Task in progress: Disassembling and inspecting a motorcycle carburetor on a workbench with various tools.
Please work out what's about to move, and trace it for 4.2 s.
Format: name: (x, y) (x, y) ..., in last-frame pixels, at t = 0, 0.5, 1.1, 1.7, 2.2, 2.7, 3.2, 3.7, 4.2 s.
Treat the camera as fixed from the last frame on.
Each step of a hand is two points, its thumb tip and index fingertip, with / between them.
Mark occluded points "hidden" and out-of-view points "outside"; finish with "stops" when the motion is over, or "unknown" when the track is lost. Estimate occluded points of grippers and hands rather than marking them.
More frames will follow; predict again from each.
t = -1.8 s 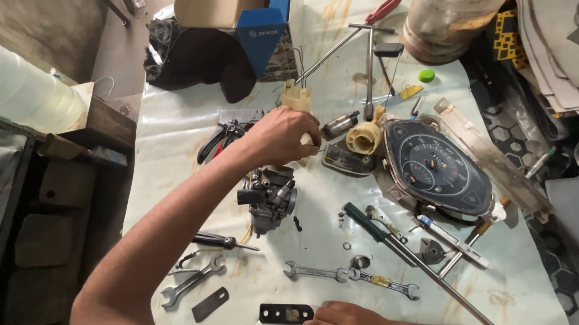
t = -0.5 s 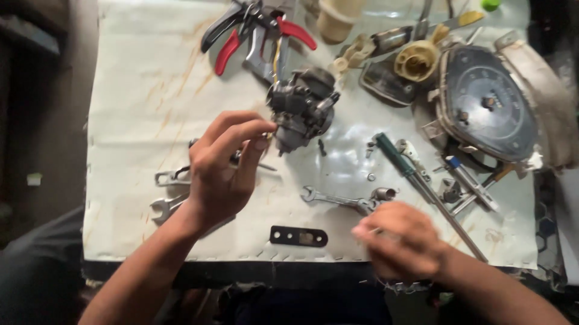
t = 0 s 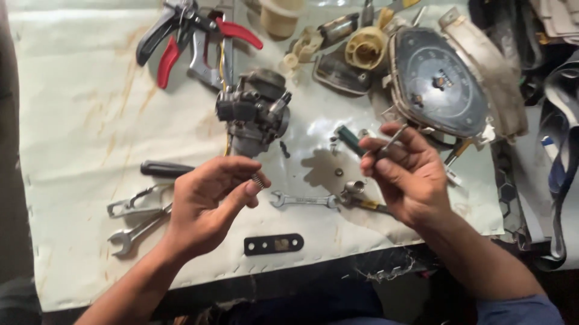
grey metal carburetor: (255, 110) (255, 110) (255, 110) (255, 110) (347, 117) (351, 144) (378, 128) (282, 139) (261, 133)
short metal shaft: (390, 144) (362, 172) (331, 197) (313, 255) (309, 265) (308, 253) (309, 260) (311, 260) (313, 264)
tiny coil spring: (258, 181) (285, 223) hidden hidden hidden hidden hidden hidden hidden
left hand: (253, 186)/(257, 167) (288, 232)/(286, 221) (300, 241)/(306, 223) (317, 257)/(306, 266) (319, 280)/(306, 282) (313, 255)/(301, 261) (318, 257)/(302, 268) (316, 270)/(313, 270) (317, 275)/(321, 268)
right hand: (384, 164)/(386, 128) (362, 191)/(363, 169) (343, 218)/(337, 197) (266, 171)/(244, 79) (312, 140)/(331, 113) (330, 190)/(363, 130) (377, 177)/(387, 92) (282, 180)/(274, 109) (363, 172)/(364, 150)

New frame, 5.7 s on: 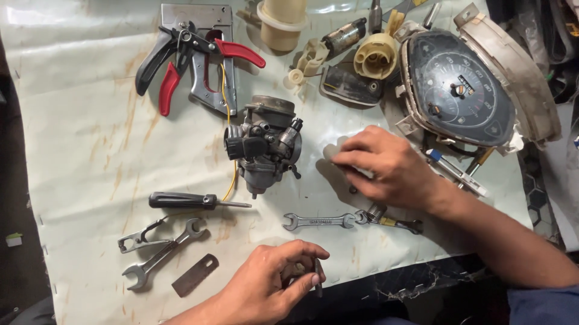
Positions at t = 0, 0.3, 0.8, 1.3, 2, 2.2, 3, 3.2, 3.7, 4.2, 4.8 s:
short metal shaft: (318, 276) (317, 277) (313, 277) (314, 276) (315, 280) (315, 279) (315, 273) (311, 270) (308, 269) (299, 268) (306, 265)
round metal throttle cam: hidden hidden hidden hidden hidden hidden hidden hidden (482, 185) (482, 185) (495, 180)
left hand: (317, 279)/(325, 259) (318, 282)/(326, 261) (313, 281)/(323, 261) (312, 279)/(324, 260) (314, 283)/(324, 262) (316, 284)/(323, 263) (315, 275)/(319, 250) (311, 276)/(314, 253) (311, 278)/(311, 255) (300, 268)/(301, 253) (306, 269)/(308, 245)
right hand: (345, 174)/(337, 159) (337, 174)/(327, 160) (351, 175)/(344, 165) (364, 180)/(351, 173) (341, 175)/(336, 164) (339, 175)/(332, 160) (430, 215)/(425, 189) (455, 196)/(454, 181) (451, 212)/(459, 187) (463, 217)/(469, 207) (494, 193)/(503, 181)

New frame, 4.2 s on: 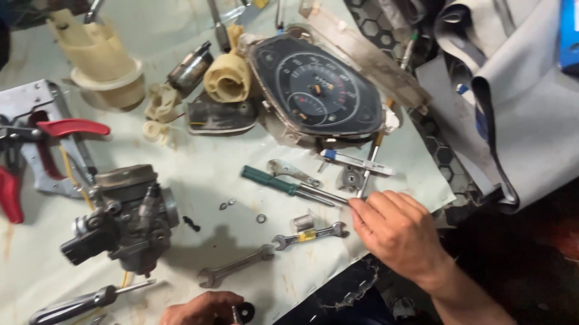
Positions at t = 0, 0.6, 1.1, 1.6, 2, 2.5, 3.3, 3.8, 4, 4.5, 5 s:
short metal shaft: (236, 315) (236, 314) (234, 320) outside outside outside outside (152, 320) (150, 322) (150, 317) (154, 313)
round metal throttle cam: (351, 179) (356, 177) (380, 172) (329, 200) (223, 284) (195, 285) (195, 277) (197, 285) (198, 288) (196, 299) (196, 299)
left hand: (236, 316)/(235, 298) (236, 319)/(235, 291) (236, 319)/(231, 291) outside/(219, 299) outside/(224, 309) outside/(187, 291) outside/(186, 305) outside/(138, 315) outside/(136, 315) outside/(136, 301) (138, 323)/(139, 305)
right hand: (353, 214)/(354, 203) (368, 183)/(370, 170) (393, 176)/(385, 175) (343, 197)/(332, 184) (245, 254)/(220, 244) (218, 296)/(191, 255) (221, 264)/(185, 254) (222, 274)/(193, 263) (223, 277)/(194, 266) (217, 295)/(193, 277) (216, 297)/(192, 278)

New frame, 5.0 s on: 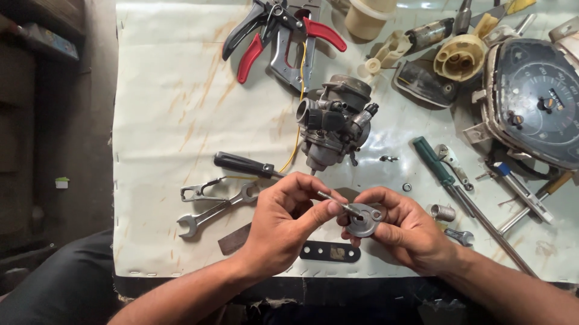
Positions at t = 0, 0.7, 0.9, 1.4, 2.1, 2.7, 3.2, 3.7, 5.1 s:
short metal shaft: (342, 206) (334, 202) (336, 203) (294, 196) (306, 215) (370, 220) (374, 197) (364, 197) (346, 254)
round metal throttle cam: (363, 219) (356, 215) (356, 218) (345, 247) (327, 238) (338, 233) stops
left hand: (332, 204)/(329, 194) (325, 201)/(329, 186) (330, 204)/(332, 187) (285, 183)/(296, 176) (305, 195)/(315, 208) (301, 213)/(307, 193) (243, 134)/(251, 126) (194, 100)/(212, 86) (342, 96)/(306, 90)
right hand: (382, 228)/(356, 204) (372, 227)/(353, 200) (371, 230)/(352, 204) (356, 265)/(349, 234) (331, 254)/(341, 241) (365, 234)/(362, 224) (377, 210)/(370, 198) (368, 211)/(361, 200) (359, 271)/(352, 270)

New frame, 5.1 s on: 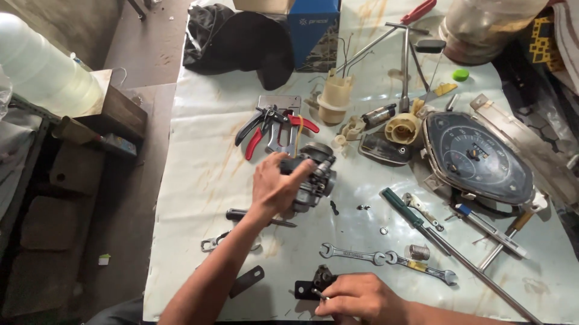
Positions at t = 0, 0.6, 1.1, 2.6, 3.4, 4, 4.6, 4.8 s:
grey metal carburetor: (308, 177) (229, 148) (276, 167) (283, 174) stops
short metal shaft: (319, 294) (318, 291) (318, 272) (363, 232) (339, 248) (342, 251) outside outside
tiny coil spring: hidden hidden hidden (313, 210) (333, 232) (335, 246) hidden hidden
left hand: (311, 164)/(290, 162) (200, 132)/(225, 137) (291, 176)/(256, 133) (317, 215)/(328, 208) (332, 235)/(334, 228) (341, 260)/(339, 243) outside/(374, 315) outside
right hand: (333, 312)/(323, 308) (334, 307)/(316, 300) (326, 275)/(322, 263) (368, 238)/(351, 225) (347, 265)/(338, 249) (355, 270)/(366, 263) (460, 221)/(475, 207) (490, 196)/(498, 160)

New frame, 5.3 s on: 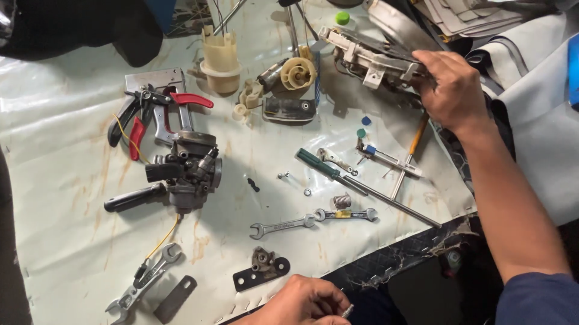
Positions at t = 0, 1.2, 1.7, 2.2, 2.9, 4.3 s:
short metal shaft: (347, 311) (346, 313) (348, 317) outside outside hidden
round metal throttle cam: (263, 262) (263, 262) (263, 262) (263, 262) (263, 262) (288, 232)
speedometer cluster with open cover: (380, 56) (392, 56) stops
steel T-handle socket wrench: (392, 201) (388, 196) (429, 220) (434, 226) stops
open-end wrench with yellow tape: (345, 215) (345, 215) (345, 215) (345, 215) (329, 243) hidden
left hand: (343, 322)/(341, 313) outside/(347, 313) outside/(347, 315) outside outside outside
right hand: (419, 74)/(418, 57) (369, 194)/(379, 187) (404, 218)/(411, 211) (373, 212)/(378, 200) (339, 251)/(346, 243) (288, 239)/(280, 233)

